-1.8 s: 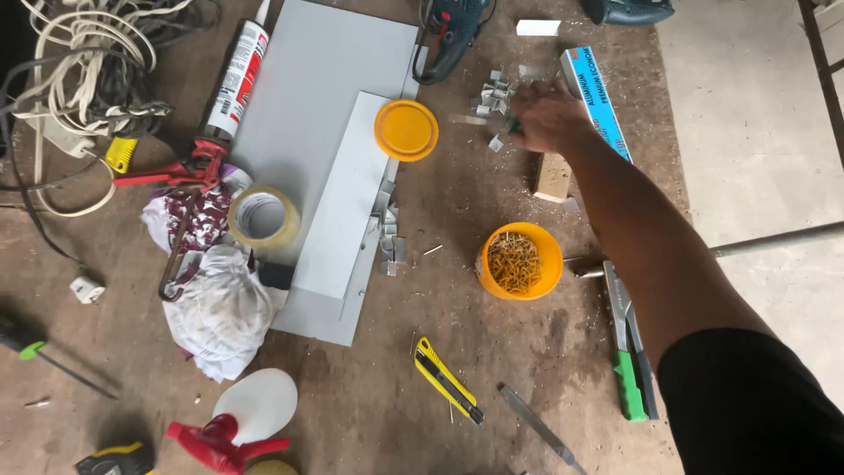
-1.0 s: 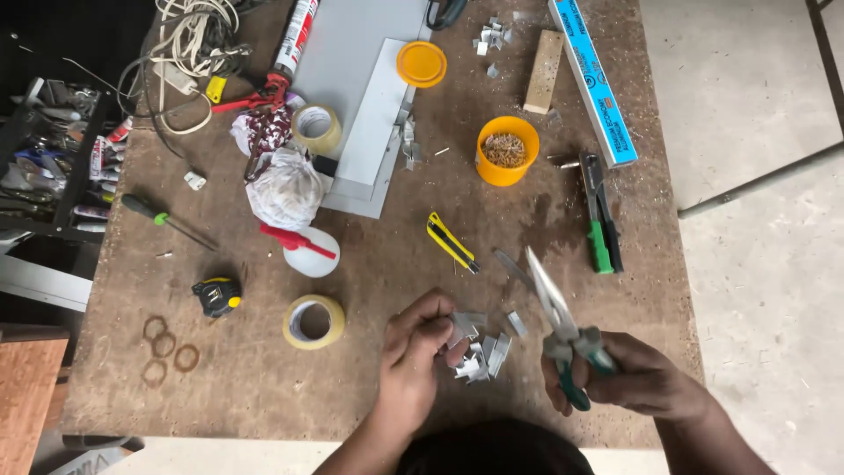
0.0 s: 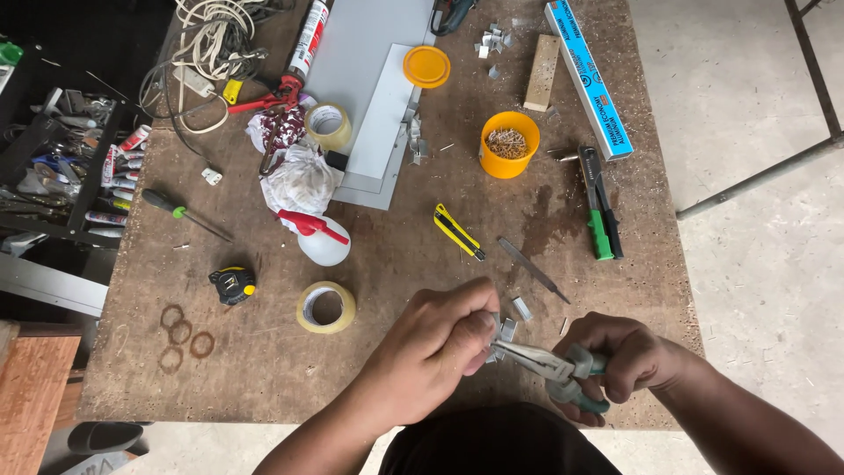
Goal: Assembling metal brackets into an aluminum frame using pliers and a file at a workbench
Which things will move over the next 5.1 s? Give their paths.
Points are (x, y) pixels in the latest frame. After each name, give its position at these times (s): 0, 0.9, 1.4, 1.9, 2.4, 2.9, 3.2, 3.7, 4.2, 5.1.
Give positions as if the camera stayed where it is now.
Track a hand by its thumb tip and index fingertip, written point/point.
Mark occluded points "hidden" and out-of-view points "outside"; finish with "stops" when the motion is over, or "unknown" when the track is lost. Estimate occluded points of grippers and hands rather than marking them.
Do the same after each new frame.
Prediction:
long-nose pliers with teal handles: (557, 371) (538, 348) (553, 348) (544, 329) (517, 263) (527, 257) stops
flat metal file: (531, 268) (531, 268) (531, 268) (531, 268) (531, 268) (531, 268) (543, 276) (543, 281) (573, 314) (479, 318)
small metal angle bracket: (496, 331) (466, 293) (479, 299) (471, 291) (411, 318) (408, 334) (437, 334) (430, 326) (404, 322) (480, 303)
left hand: (491, 319)/(474, 347) (451, 286)/(455, 312) (470, 303)/(464, 309) (456, 280)/(458, 304) (398, 317)/(405, 332) (392, 339)/(398, 356) (420, 339)/(425, 355) (411, 335)/(420, 351) (387, 331)/(403, 343) (468, 319)/(480, 321)
right hand: (624, 400)/(590, 401) (575, 403)/(558, 395) (632, 397)/(603, 394) (606, 380)/(584, 376) (532, 283)/(533, 278) (538, 275)/(549, 279) (570, 296)/(554, 276) (559, 303)/(562, 274) (612, 330)/(604, 340) (528, 349)/(519, 340)

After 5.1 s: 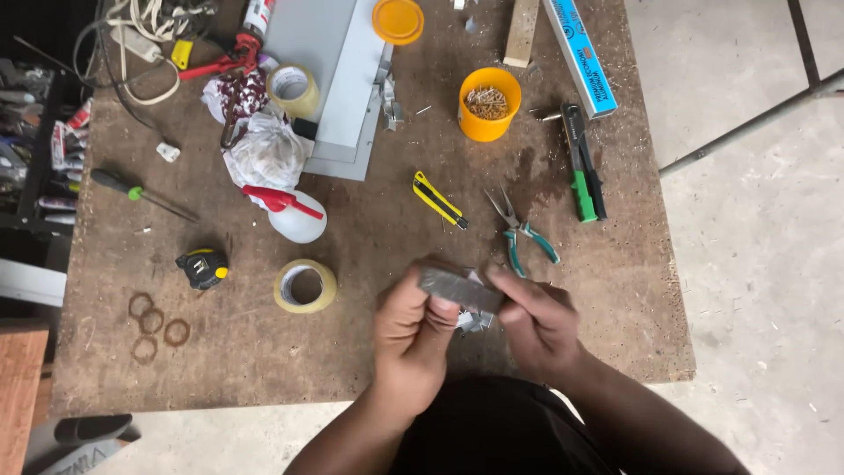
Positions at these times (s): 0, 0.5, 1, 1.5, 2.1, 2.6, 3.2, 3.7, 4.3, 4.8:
flat metal file: (464, 290) (452, 269) (429, 291) (429, 281) (380, 289) (430, 269) (423, 282) (421, 273) (478, 267) (518, 278)
small metal angle bracket: (464, 276) (429, 274) (427, 268) (419, 256) (412, 260) (417, 265) (422, 263) (432, 254) (453, 275) (444, 260)
left hand: (452, 295)/(465, 296) (414, 270)/(422, 292) (406, 267)/(410, 283) (413, 267)/(409, 277) (414, 287)/(397, 282) (401, 269)/(406, 284) (411, 279)/(409, 285) (402, 258)/(416, 281) (444, 276)/(434, 272) (433, 273)/(438, 268)
right hand: (516, 319)/(506, 311) (476, 286)/(481, 269) (480, 280)/(474, 292) (474, 259)/(468, 260) (460, 267)/(453, 260) (471, 290)/(463, 265) (474, 288)/(462, 280) (481, 277)/(475, 262) (457, 294)/(460, 272) (471, 295)/(457, 269)

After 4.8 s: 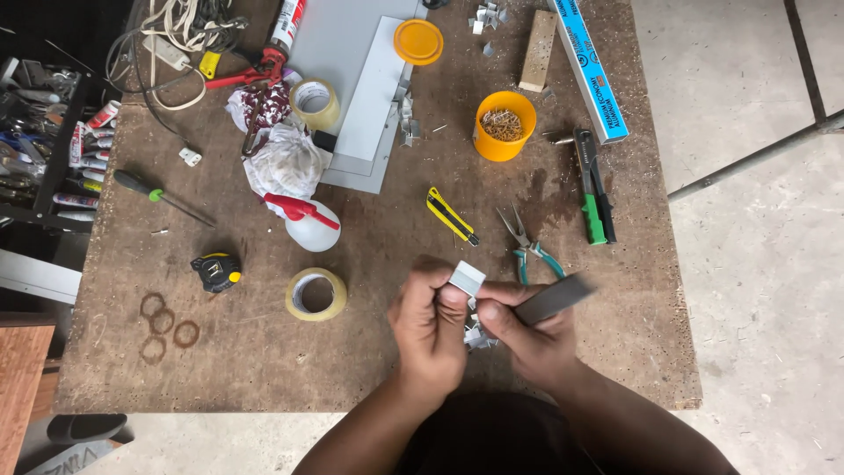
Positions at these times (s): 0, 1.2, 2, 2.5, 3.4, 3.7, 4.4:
flat metal file: (551, 301) (548, 251) (486, 274) (498, 305) (492, 263) (480, 273) (480, 273)
small metal angle bracket: (467, 278) (448, 293) hidden hidden hidden hidden hidden
small metal angle bracket: hidden hidden (475, 306) (465, 310) (429, 314) (398, 332) (394, 311)
left hand: (457, 290)/(461, 286) (442, 295)/(442, 290) (466, 296)/(463, 297) (427, 273)/(467, 253) (418, 310)/(422, 313) (389, 319)/(394, 325) (393, 297)/(403, 299)
right hand: (490, 313)/(477, 287) (534, 270)/(544, 246) (479, 310)/(479, 301) (463, 326)/(463, 319) (499, 283)/(499, 271) (498, 282)/(506, 265) (541, 265)/(537, 254)

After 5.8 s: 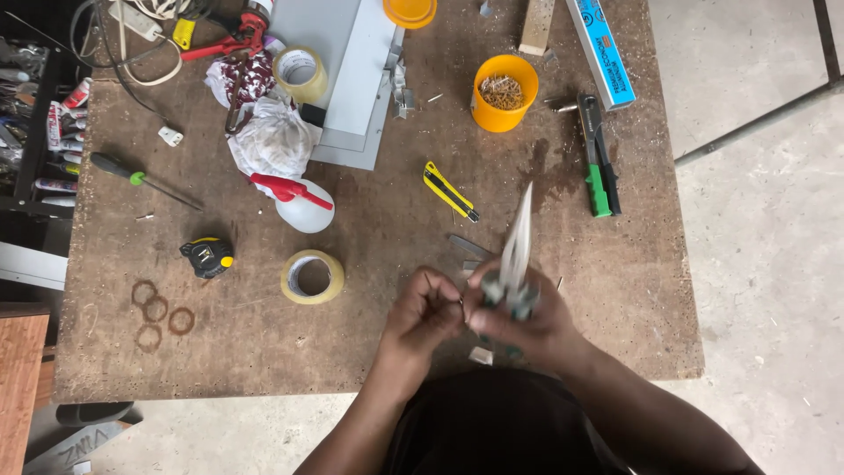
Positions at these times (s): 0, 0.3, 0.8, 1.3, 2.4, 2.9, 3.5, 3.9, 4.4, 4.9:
long-nose pliers with teal handles: (512, 280) (534, 244) (528, 298) (485, 295) (577, 276) (551, 346) (543, 360) (547, 374) (541, 366) (541, 374)
small metal angle bracket: (481, 355) (481, 355) (411, 362) (456, 310) (539, 280) (531, 260) (458, 320) (461, 324) (471, 333) (431, 339)
left hand: (459, 303)/(456, 298) (420, 322)/(432, 308) (415, 372)/(411, 356) (463, 329)/(449, 314) (484, 281)/(490, 283) (442, 279)/(444, 282) (446, 294)/(451, 307) (461, 306)/(464, 320) (455, 302)/(458, 312) (441, 283)/(444, 306)
right hand: (469, 311)/(471, 281) (506, 254)/(515, 247) (511, 315)/(515, 299) (464, 311)/(466, 291) (532, 291)/(533, 264) (552, 393)/(552, 357) (578, 409)/(563, 403) (616, 417)/(589, 405) (569, 397)/(571, 392) (587, 416)/(578, 409)

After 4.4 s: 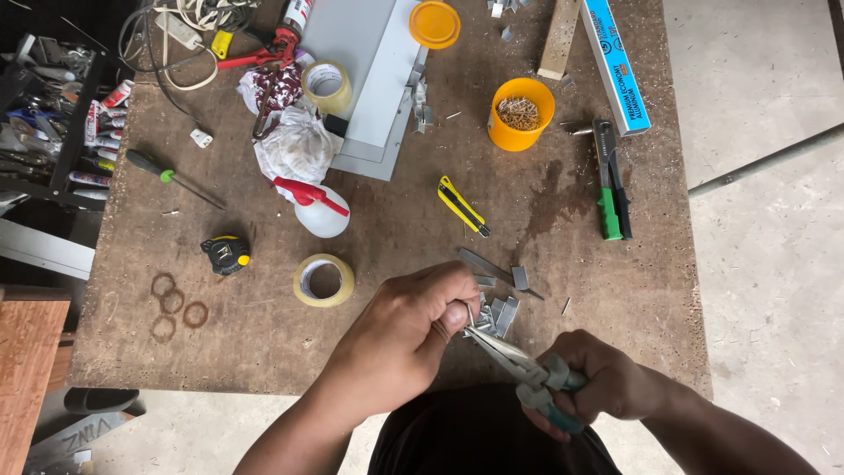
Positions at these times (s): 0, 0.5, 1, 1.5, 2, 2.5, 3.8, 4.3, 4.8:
long-nose pliers with teal handles: (541, 379) (540, 386) (546, 371) (567, 256) stops
flat metal file: (497, 272) (497, 272) (497, 272) (497, 272) (492, 248) (483, 250) (526, 318) (546, 349) (536, 300)
small metal angle bracket: (470, 317) (450, 305) (449, 307) (417, 314) (415, 330) (420, 313) (465, 321) (430, 299) (444, 297)
left hand: (460, 310)/(462, 320) (448, 290)/(450, 314) (448, 292)/(446, 311) (404, 297)/(420, 293) (407, 321)/(411, 325) (413, 306)/(419, 306) (460, 319)/(455, 317) (422, 306)/(428, 307) (441, 301)/(454, 303)
right hand: (568, 414)/(570, 408) (585, 433)/(576, 426) (603, 403)/(588, 394) (569, 276)/(575, 270) (491, 281)/(496, 272) (488, 269)/(490, 268) (467, 317)/(480, 321) (528, 369)/(517, 366) (513, 317)/(508, 301)

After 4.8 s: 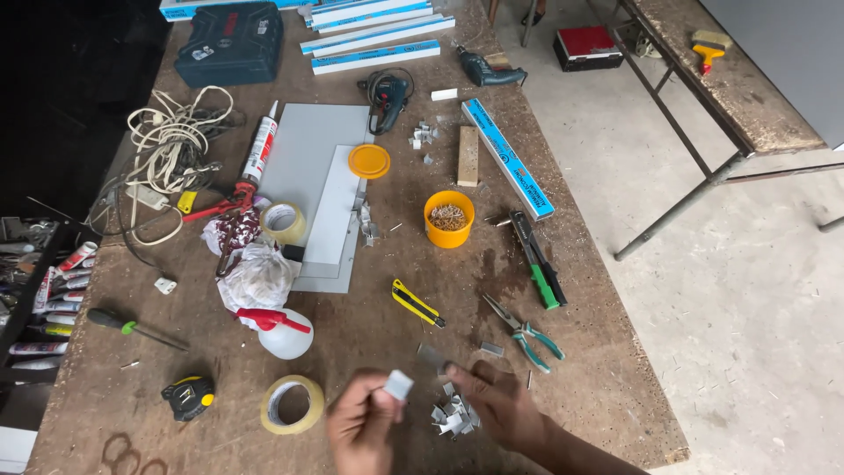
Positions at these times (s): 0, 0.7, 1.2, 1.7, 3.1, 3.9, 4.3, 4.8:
flat metal file: (440, 362) (397, 408) (330, 409) (336, 377) (287, 407) (312, 399) (335, 369) (322, 386)
small metal angle bracket: (398, 385) (416, 381) (398, 377) (396, 383) (388, 376) (404, 374) (400, 376) (426, 369)
left hand: (395, 389)/(410, 390) (389, 392)/(404, 394) (380, 381)/(398, 392) (379, 385)/(393, 395) (379, 372)/(392, 395) (416, 380)/(411, 375) (402, 366)/(406, 378) (414, 362)/(427, 376)
right hand: (468, 394)/(456, 379) (446, 403)/(435, 393) (455, 385)/(444, 376) (463, 377)/(460, 334) (453, 388)/(445, 382) (467, 379)/(446, 383) (487, 357)/(464, 355) (457, 394)/(452, 359)

